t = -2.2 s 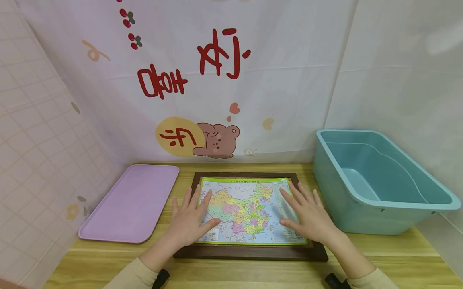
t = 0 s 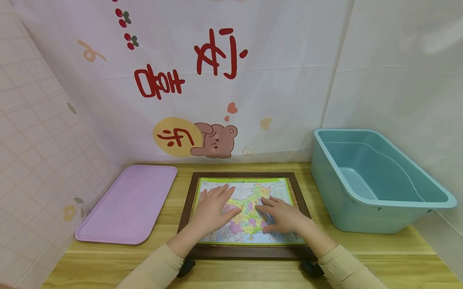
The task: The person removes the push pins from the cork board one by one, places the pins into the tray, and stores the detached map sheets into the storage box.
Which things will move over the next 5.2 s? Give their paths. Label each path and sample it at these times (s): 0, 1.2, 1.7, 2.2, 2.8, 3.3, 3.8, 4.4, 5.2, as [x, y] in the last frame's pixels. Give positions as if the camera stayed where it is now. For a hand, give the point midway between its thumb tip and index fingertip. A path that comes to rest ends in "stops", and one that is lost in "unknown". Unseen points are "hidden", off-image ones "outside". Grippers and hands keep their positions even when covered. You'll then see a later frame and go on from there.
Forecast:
left hand: [238, 200] [242, 184] [243, 181] [241, 177] [243, 175] [243, 173] [246, 176] [246, 181] [246, 183]

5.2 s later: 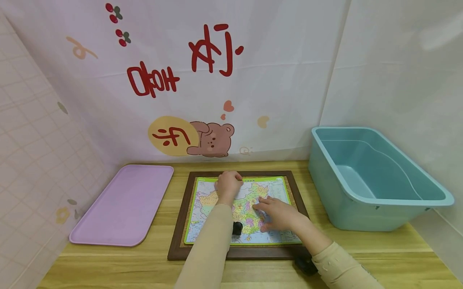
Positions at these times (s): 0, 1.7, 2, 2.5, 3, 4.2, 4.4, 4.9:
left hand: [243, 182] [242, 184] [242, 184] [243, 185] [243, 186] [241, 183] [239, 182] [233, 183]

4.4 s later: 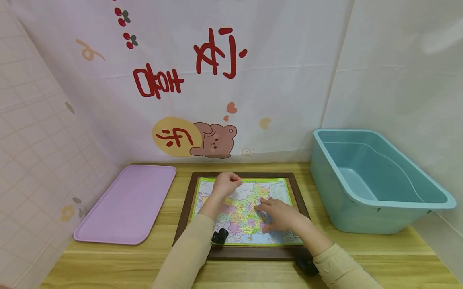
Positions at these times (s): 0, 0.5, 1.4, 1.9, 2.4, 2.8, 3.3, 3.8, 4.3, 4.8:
small metal push pin: [242, 181] [236, 181] [214, 181] [201, 180] [190, 180] [177, 180] [163, 181] [152, 184] [148, 189] hidden
left hand: [242, 183] [235, 183] [212, 183] [199, 182] [187, 182] [175, 183] [159, 184] [148, 186] [144, 190] [144, 193]

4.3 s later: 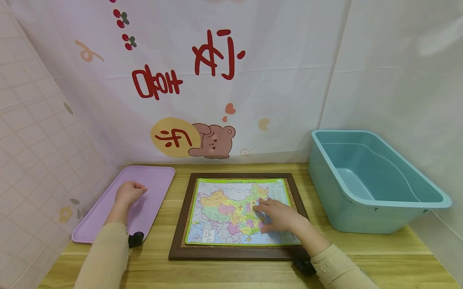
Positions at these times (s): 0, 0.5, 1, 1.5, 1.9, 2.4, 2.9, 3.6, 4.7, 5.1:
left hand: [142, 191] [142, 194] [142, 197] [142, 199] [142, 200] [142, 200] [143, 199] [150, 192] [166, 196] [169, 198]

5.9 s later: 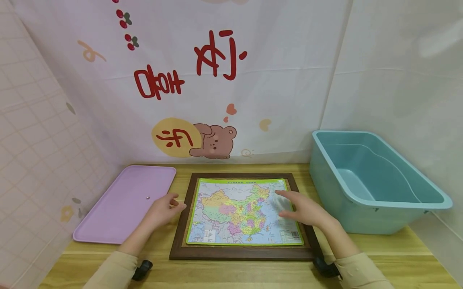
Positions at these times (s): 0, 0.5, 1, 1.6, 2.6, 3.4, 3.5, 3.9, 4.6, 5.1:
left hand: [180, 202] [183, 205] [185, 208] stops
right hand: [279, 205] [288, 198] [291, 196] [291, 197] [289, 196] [292, 193] [292, 193] [290, 195] [289, 198] [289, 193]

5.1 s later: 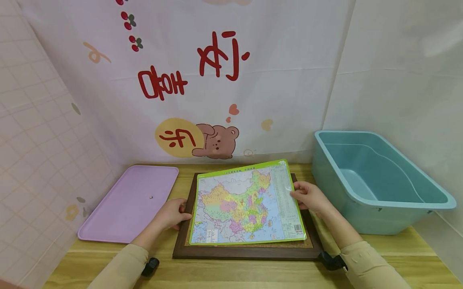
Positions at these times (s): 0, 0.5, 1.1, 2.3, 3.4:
green-bordered map sheet of China: [245, 206] [247, 199] [249, 188] [262, 162] [319, 133]
right hand: [291, 192] [294, 185] [298, 178] [322, 156] [388, 139]

